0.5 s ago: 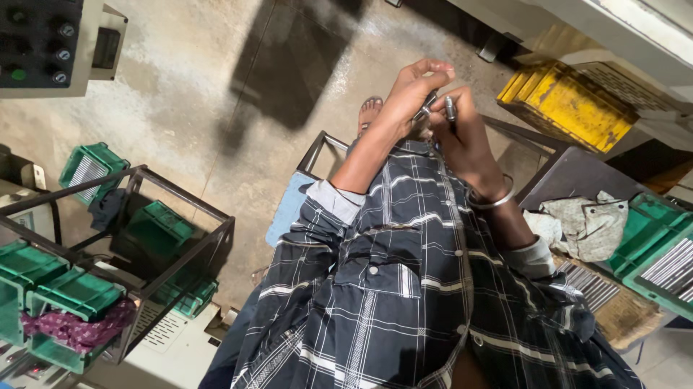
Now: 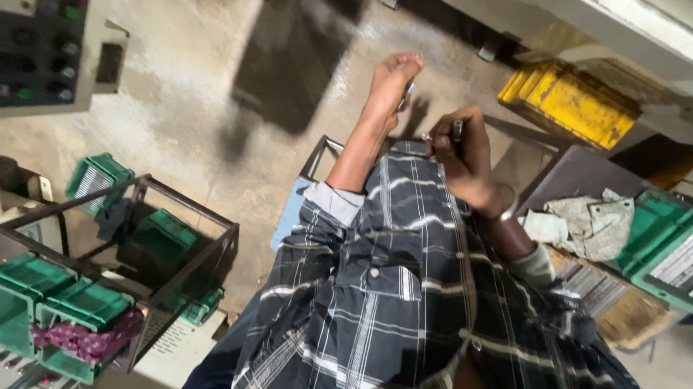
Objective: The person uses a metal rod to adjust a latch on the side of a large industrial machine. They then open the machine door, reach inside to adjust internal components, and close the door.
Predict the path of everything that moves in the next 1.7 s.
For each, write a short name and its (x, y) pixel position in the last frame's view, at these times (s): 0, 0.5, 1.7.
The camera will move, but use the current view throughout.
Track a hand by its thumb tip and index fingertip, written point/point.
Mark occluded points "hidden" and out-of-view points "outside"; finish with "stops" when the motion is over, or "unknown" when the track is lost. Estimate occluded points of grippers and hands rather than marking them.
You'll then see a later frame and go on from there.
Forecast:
short shiny metal rod: (406, 97) (431, 107) (435, 121)
short shiny metal rod: (457, 132) (458, 104) (468, 123)
left hand: (424, 60)/(423, 54) (453, 77)/(453, 70) (467, 92)/(466, 88)
right hand: (441, 128)/(447, 124) (438, 102)/(442, 105) (453, 122)/(459, 115)

